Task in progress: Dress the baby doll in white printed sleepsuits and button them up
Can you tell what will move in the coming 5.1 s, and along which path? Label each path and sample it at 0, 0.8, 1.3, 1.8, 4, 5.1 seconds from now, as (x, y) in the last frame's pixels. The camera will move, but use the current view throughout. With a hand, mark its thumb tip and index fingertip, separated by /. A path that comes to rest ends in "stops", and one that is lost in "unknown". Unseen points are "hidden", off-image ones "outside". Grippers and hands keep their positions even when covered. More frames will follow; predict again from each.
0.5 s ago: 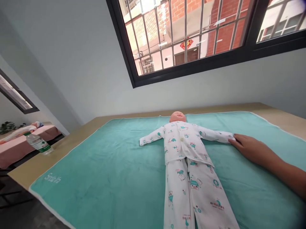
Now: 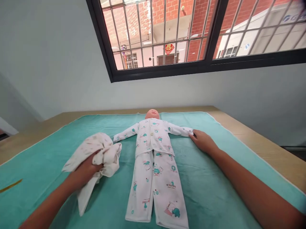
bundle of white baby clothes with pale print: (96, 159) (106, 156) (193, 143) (246, 166) (230, 161) (230, 161)
left hand: (105, 159)/(105, 149) (106, 155)/(103, 150) (180, 164)/(182, 134) (151, 168)/(155, 166) (146, 122)/(150, 117) unknown
right hand: (190, 134)/(191, 135) (172, 132)/(173, 122) unknown

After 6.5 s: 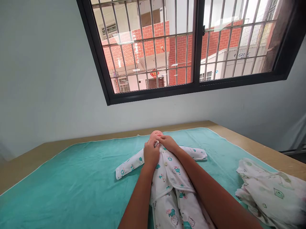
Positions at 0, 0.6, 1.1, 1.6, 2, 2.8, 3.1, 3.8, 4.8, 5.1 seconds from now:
white baby shirt with teal print: (167, 168) (164, 171) (165, 170) (167, 169) (168, 169) (167, 167) (166, 167) (165, 166) (165, 166) (163, 174)
left hand: (157, 144)/(159, 145) (160, 160)/(160, 154) (166, 156)/(163, 156) (166, 157)/(164, 157) (165, 155)/(164, 157) (158, 153)/(160, 157) (158, 153)/(160, 158) (159, 149)/(158, 152) (158, 154)/(156, 157) (161, 170)/(161, 168)
right hand: (157, 138)/(159, 145) (163, 160)/(164, 157) (167, 155)/(167, 157) (166, 155)/(167, 157) (165, 154)/(167, 156) (161, 151)/(163, 152) (163, 151)/(164, 151) (161, 150)/(164, 151) (161, 153)/(159, 150) (162, 163)/(161, 157)

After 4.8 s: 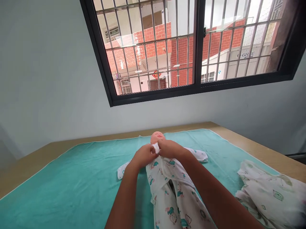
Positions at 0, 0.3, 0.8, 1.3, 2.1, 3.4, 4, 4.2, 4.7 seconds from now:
white baby shirt with teal print: (165, 166) (163, 173) (162, 163) (162, 160) (162, 162) (164, 160) (146, 168) (144, 167) (141, 172)
left hand: (159, 155)/(156, 158) (161, 170)/(161, 168) (162, 170)/(161, 168) (162, 164)/(164, 169) (162, 165)/(163, 170) (168, 174)/(172, 178) (132, 163)/(129, 170) (130, 163)/(126, 168) (131, 158)/(129, 154)
right hand: (162, 154)/(160, 151) (162, 163)/(161, 157) (167, 176)/(163, 170) (165, 166)/(166, 170) (167, 167)/(167, 171) (168, 161)/(171, 167) (201, 159)/(201, 160) (203, 156)/(203, 156) (192, 150)/(187, 145)

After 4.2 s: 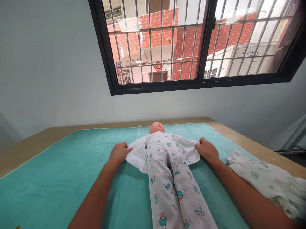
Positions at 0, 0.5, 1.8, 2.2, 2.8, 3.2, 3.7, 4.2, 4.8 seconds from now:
baby doll: (164, 153) (164, 153) hidden (158, 151) (163, 150) (164, 149) (159, 153) (160, 151) (172, 154)
white baby shirt with teal print: (144, 153) (141, 156) (139, 157) (137, 160) (140, 156) (142, 156) (138, 160) (137, 162) (184, 152)
left hand: (131, 148)/(128, 152) (133, 143)/(130, 140) (125, 145)/(126, 152) (126, 144)/(127, 152) (119, 145)/(121, 152) (116, 146)/(119, 152) (119, 145)/(120, 152) (120, 145)/(121, 151) (179, 143)/(177, 143)
right hand: (199, 145)/(198, 146) (190, 139)/(186, 135) unknown

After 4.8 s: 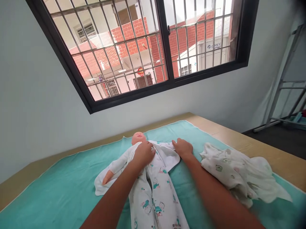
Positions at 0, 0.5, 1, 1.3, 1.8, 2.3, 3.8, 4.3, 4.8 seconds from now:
baby doll: (145, 164) (144, 162) (137, 170) (132, 170) (129, 173) (133, 171) (121, 175) stops
white baby shirt with teal print: (165, 156) (166, 155) (166, 158) (164, 159) (162, 159) (167, 162) (156, 166) stops
white baby pants with teal print: (154, 197) (154, 197) (154, 197) (154, 197) (154, 197) (154, 197) (140, 212) (139, 225) outside
left hand: (153, 150)/(153, 150) (154, 151)/(154, 145) (152, 157)/(153, 151) (145, 152)/(146, 149) (139, 147)/(140, 147) (155, 153)/(154, 147) outside/(123, 194) outside outside
right hand: (174, 140)/(178, 145) (178, 138)/(178, 142) (180, 136)/(180, 141) (183, 136)/(182, 139) (181, 136)/(181, 140) (178, 136)/(178, 137) (152, 221)/(148, 188) (154, 213)/(159, 212) unknown

